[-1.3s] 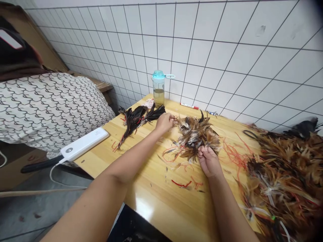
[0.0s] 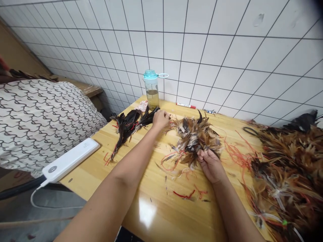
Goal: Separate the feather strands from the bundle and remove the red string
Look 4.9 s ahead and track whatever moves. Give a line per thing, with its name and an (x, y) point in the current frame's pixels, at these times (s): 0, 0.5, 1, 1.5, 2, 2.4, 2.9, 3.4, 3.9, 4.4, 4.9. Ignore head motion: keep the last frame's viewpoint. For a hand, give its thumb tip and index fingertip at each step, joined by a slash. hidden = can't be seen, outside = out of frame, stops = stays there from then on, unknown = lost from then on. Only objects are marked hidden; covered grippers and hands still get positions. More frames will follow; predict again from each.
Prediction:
left hand: (168, 116)/(168, 117) (186, 130)/(179, 135) (185, 133)/(182, 135) (200, 149)/(197, 150) (198, 150)/(197, 150) (174, 127)/(174, 130) (177, 129)/(177, 130) (190, 138)/(185, 137) (203, 151)/(199, 148) (202, 151)/(197, 149) (200, 152)/(194, 150)
right hand: (203, 152)/(203, 155) (202, 152)/(202, 154) (203, 152)/(201, 154) (199, 150)/(198, 153) (198, 152)/(199, 156) (199, 151)/(199, 154) (200, 150)/(199, 153) (200, 150)/(200, 153) (202, 150)/(202, 155) (197, 151)/(197, 154) (195, 152)/(195, 155)

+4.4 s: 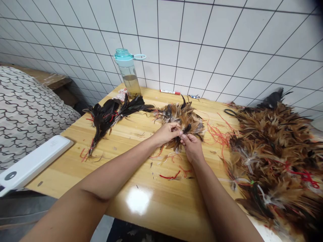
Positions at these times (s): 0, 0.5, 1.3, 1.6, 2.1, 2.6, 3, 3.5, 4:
left hand: (185, 133)/(181, 132) (183, 135)/(178, 133) (186, 136)/(182, 134) (174, 119)/(173, 119) (160, 115)/(163, 114) (166, 113)/(168, 114) (177, 125)/(178, 125) (182, 133)/(179, 136) (169, 115)/(172, 116)

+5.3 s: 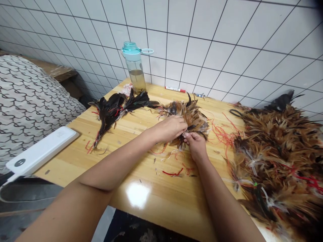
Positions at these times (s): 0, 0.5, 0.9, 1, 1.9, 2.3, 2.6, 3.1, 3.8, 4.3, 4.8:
left hand: (185, 131)/(182, 132) (188, 127)/(190, 126) (187, 131)/(183, 134) (188, 132)/(184, 134) (169, 127)/(166, 126) (185, 126)/(182, 125) (188, 130)/(186, 130) (188, 132)/(186, 130) (188, 136)/(185, 135) (188, 135)/(183, 136) (186, 132)/(186, 129)

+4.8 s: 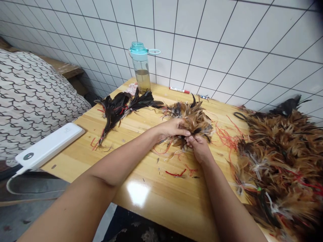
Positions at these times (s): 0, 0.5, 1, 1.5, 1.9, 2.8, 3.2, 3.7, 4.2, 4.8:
small bunch of brown feathers: (192, 128) (194, 128) (193, 129) (195, 127) (197, 128) (203, 125) (199, 128) (194, 130) (188, 131) (197, 126)
left hand: (191, 133)/(190, 130) (166, 113)/(166, 113) (165, 107)/(165, 108) (178, 114)/(174, 114) (186, 127)/(184, 126) (183, 133)/(182, 132) (192, 142)/(190, 146) (191, 129)/(190, 133) (185, 130)/(185, 130) (189, 133)/(188, 135)
right hand: (188, 135)/(187, 140) (192, 133)/(191, 137) (191, 134)/(191, 139) (195, 133)/(197, 139) (195, 134)/(195, 140) (202, 130)/(199, 137) (194, 137)/(193, 139) (188, 140)/(184, 140) (188, 137)/(188, 145) (197, 131)/(195, 138)

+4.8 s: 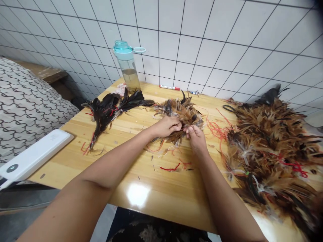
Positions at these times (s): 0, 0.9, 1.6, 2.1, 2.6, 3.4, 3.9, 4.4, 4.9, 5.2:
small bunch of brown feathers: (188, 121) (189, 123) (210, 117) (206, 124) (195, 130) (202, 128) (195, 126) (194, 122) (196, 129) (199, 130)
left hand: (180, 128)/(179, 130) (189, 131)/(185, 132) (181, 121)/(182, 125) (187, 128)/(194, 120) (190, 141)/(192, 142) (200, 139)/(195, 139) (202, 135)/(200, 136) (198, 131)/(197, 132) (200, 141)/(194, 142) (201, 142)/(197, 141)
right hand: (188, 125)/(186, 132) (185, 132)/(183, 132) (205, 124)/(206, 132) (200, 137)/(204, 143) (192, 146)/(197, 151) (202, 137)/(199, 143) (197, 139)/(193, 144) (196, 139)/(198, 132) (195, 144)/(193, 150) (197, 141)/(197, 149)

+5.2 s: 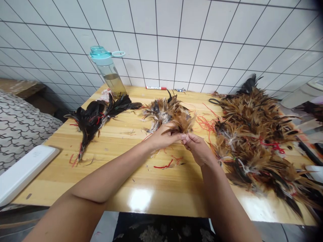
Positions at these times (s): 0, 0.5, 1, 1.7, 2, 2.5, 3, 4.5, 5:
small bunch of brown feathers: (184, 125) (187, 123) (191, 121) (201, 120) (208, 120) (209, 120) (208, 119) (174, 141) (184, 128)
left hand: (187, 136)/(185, 136) (183, 129)/(183, 130) (177, 128)/(177, 131) (160, 111)/(159, 113) (139, 101)/(140, 103) (118, 93)/(118, 92) (104, 80)/(103, 65) (180, 129)/(180, 133) (186, 140)/(186, 144)
right hand: (183, 136)/(185, 143) (187, 133)/(190, 140) (189, 131)/(189, 138) (196, 130)/(200, 134) (202, 126)/(205, 131) (200, 129)/(207, 133) (199, 129)/(206, 134) (184, 142)/(178, 144) (196, 133)/(189, 135)

